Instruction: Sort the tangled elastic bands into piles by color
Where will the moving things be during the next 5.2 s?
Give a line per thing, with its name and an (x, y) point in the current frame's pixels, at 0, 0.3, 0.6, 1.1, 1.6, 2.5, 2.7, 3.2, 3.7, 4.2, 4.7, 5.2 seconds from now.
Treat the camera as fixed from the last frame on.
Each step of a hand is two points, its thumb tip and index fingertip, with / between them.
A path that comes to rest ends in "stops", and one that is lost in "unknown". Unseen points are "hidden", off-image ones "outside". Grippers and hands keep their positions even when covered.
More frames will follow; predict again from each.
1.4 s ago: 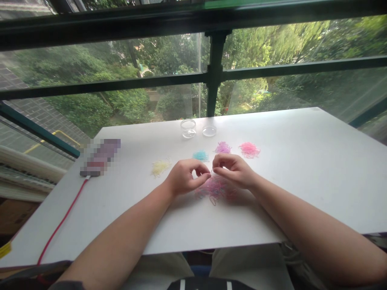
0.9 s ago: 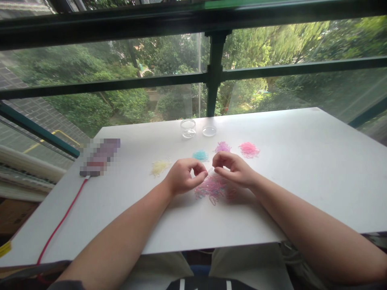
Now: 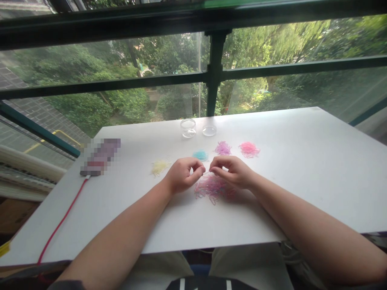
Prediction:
purple elastic band: (207, 171) (208, 170) (208, 172) (209, 171) (210, 171) (209, 173) (210, 173) (215, 165) (227, 152) (227, 151) hidden hidden
left hand: (203, 169)/(203, 174) (205, 171)/(206, 174) (203, 174)/(204, 175) (204, 173)/(205, 172) (204, 174)/(205, 176) (204, 175)/(205, 178) (204, 175)/(205, 177) (203, 174)/(203, 176) (202, 175)/(203, 177) (203, 175)/(203, 177) (207, 193)/(209, 175) (205, 179)/(206, 177)
right hand: (212, 171)/(213, 175) (212, 170)/(213, 175) (212, 171)/(213, 175) (214, 170)/(215, 173) (214, 171)/(216, 174) (213, 174)/(213, 175) (214, 172)/(216, 175) (222, 166)/(223, 168) (232, 153)/(229, 154) (232, 152)/(228, 151) (222, 180)/(219, 175) (223, 173)/(220, 175)

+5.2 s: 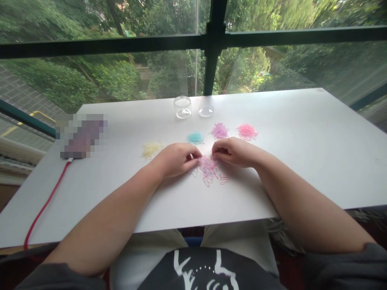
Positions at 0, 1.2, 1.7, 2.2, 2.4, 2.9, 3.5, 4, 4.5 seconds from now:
left hand: (199, 162)/(200, 160) (191, 160)/(198, 159) (194, 160)/(197, 160) (196, 163)/(198, 160) (200, 166)/(202, 158) (199, 163)/(202, 157) (201, 163)/(203, 159) (206, 162)/(206, 159) (202, 152)/(199, 155)
right hand: (218, 156)/(215, 158) (222, 163)/(219, 164) (218, 159)/(222, 163) (215, 156)/(221, 160) (215, 156)/(219, 159) (216, 151)/(216, 154) (208, 155)/(210, 159) (204, 149)/(204, 154) (206, 153)/(204, 155)

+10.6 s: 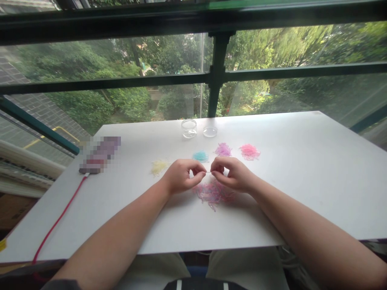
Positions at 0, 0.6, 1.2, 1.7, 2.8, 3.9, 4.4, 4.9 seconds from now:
light blue elastic band: (208, 172) (207, 172) (202, 167) (192, 162) (198, 164) hidden hidden hidden
left hand: (202, 175)/(205, 176) (201, 173)/(204, 175) (194, 168)/(196, 170) (186, 162)/(187, 164) (192, 164)/(194, 164) (200, 175)/(202, 174) (204, 179)/(206, 178) (203, 178)/(205, 179)
right hand: (217, 175)/(215, 176) (216, 174)/(216, 176) (218, 169)/(218, 171) (223, 162)/(223, 164) (217, 178)/(213, 179) (217, 177)/(216, 178) (216, 177)/(215, 179) (214, 173)/(214, 177)

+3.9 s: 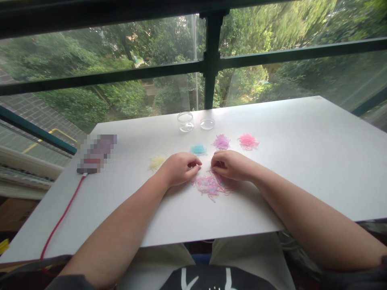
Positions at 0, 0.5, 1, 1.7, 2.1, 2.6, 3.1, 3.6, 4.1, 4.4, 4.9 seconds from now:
left hand: (198, 168)/(200, 167) (203, 171)/(204, 170) (201, 171)/(204, 172) (200, 170)/(202, 171) (206, 175)/(206, 170) (201, 169)/(200, 171) (202, 171)/(201, 172) (199, 170)/(199, 172) (202, 171)/(201, 173) stops
right hand: (216, 169)/(215, 171) (215, 169)/(213, 171) (213, 166)/(213, 169) (214, 168)/(213, 171) (214, 169)/(213, 172) (215, 168)/(215, 170) (213, 172)/(214, 174) (215, 171)/(214, 174) (210, 175)/(206, 168) (209, 173)/(213, 174) (211, 174)/(213, 174)

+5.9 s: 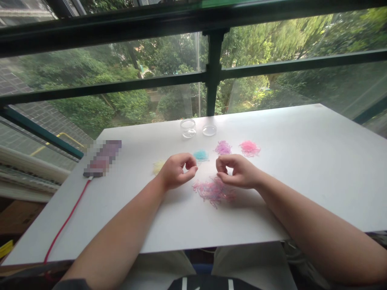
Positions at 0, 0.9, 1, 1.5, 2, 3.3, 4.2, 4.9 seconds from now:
yellow elastic band: (201, 169) (208, 178) (207, 177) (208, 177) (208, 177) (206, 174) (162, 163) hidden
left hand: (195, 169)/(194, 171) (203, 178)/(203, 180) (202, 177)/(201, 179) (203, 179)/(204, 179) (204, 179)/(204, 179) (202, 175)/(202, 178) (161, 163)/(160, 164) (189, 163)/(192, 162)
right hand: (220, 176)/(227, 176) (216, 178)/(218, 179) (218, 176)/(220, 176) (214, 177)/(217, 178) (215, 175)/(216, 177) (214, 176)/(216, 178) (218, 170)/(220, 171) (219, 180)/(219, 180)

